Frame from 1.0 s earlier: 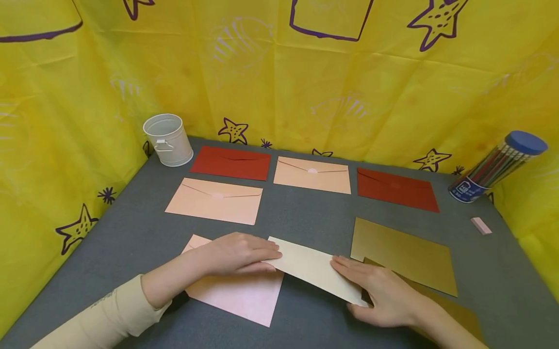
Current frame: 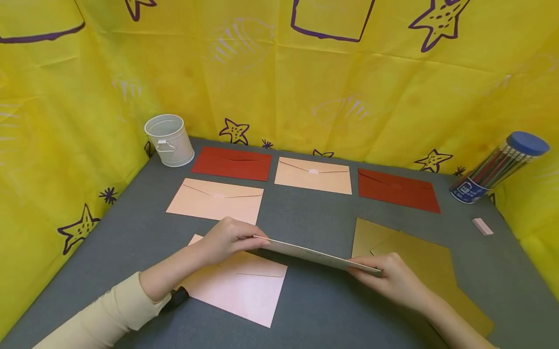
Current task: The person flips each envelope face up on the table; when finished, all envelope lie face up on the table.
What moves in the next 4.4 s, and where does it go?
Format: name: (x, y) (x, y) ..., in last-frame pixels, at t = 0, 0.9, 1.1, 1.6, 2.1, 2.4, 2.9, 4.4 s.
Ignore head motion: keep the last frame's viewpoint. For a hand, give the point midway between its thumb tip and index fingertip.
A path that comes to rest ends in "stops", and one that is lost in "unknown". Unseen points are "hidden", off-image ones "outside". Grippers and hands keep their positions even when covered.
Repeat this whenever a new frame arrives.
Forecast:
white envelope: (318, 256) (314, 239) (312, 226) (310, 216) stops
left hand: (264, 248) (260, 243) (261, 231) (263, 215) (264, 216) (266, 216) (266, 217) (334, 255)
right hand: (347, 274) (352, 265) (351, 247) (350, 227) (350, 226) (349, 227) (349, 225) (384, 254)

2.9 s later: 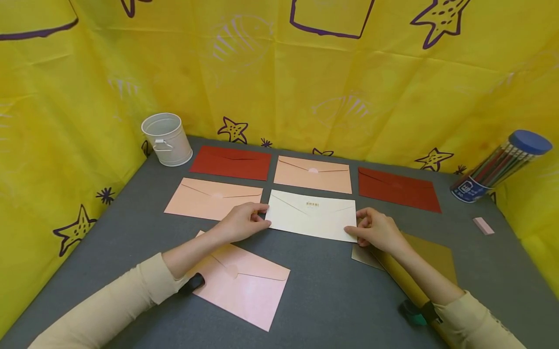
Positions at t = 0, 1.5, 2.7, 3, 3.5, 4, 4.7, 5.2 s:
gold envelope: (412, 251) (412, 251) (405, 254) (406, 254) (407, 254) (411, 254) (435, 251) (424, 231)
left hand: (265, 217) (334, 256) (375, 260) (375, 260) (379, 261) (382, 261) (391, 246) (371, 228)
right hand: (349, 225) (384, 254) (414, 258) (420, 263) (425, 268) (435, 271) (457, 258) (459, 252)

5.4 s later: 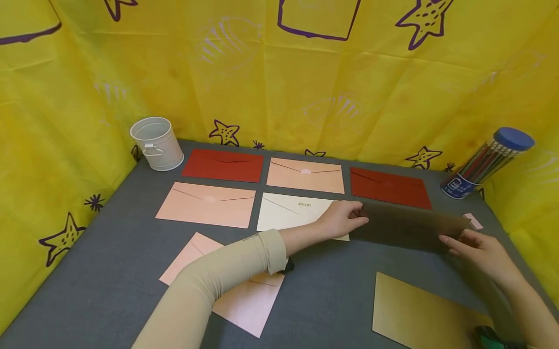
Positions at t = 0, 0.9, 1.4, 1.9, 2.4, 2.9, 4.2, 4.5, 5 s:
gold envelope: (409, 227) (399, 229) stops
pink envelope: (230, 291) (230, 291) (230, 291) (230, 291) (230, 291) (230, 291) (222, 288) (222, 285) (215, 286)
left hand: (363, 221) (357, 219) (358, 219) (360, 223) (361, 226) (323, 236) (209, 274) stops
right hand: (452, 247) (439, 235) (440, 235) (438, 238) (435, 234) (379, 219) (261, 285) (257, 288) (258, 281)

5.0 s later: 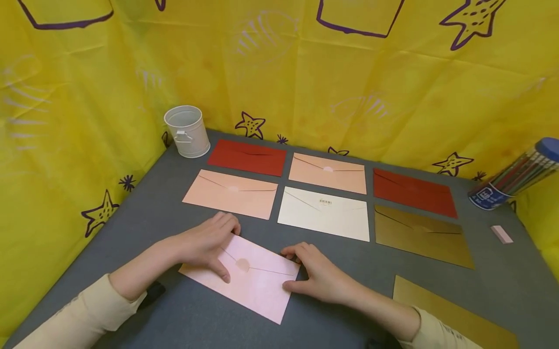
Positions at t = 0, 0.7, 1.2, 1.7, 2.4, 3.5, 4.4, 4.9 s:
pink envelope: (241, 272) (231, 271) (209, 253) (202, 249) stops
gold envelope: (455, 321) (455, 321) (455, 321) (455, 321) (455, 321) (423, 311) (370, 280) (344, 277)
left hand: (231, 261) (217, 243) (193, 227) (187, 222) (202, 225) (300, 294) (317, 293) (293, 281)
right hand: (279, 272) (275, 268) (250, 249) (245, 244) (293, 255) (351, 291) (373, 298) (363, 302)

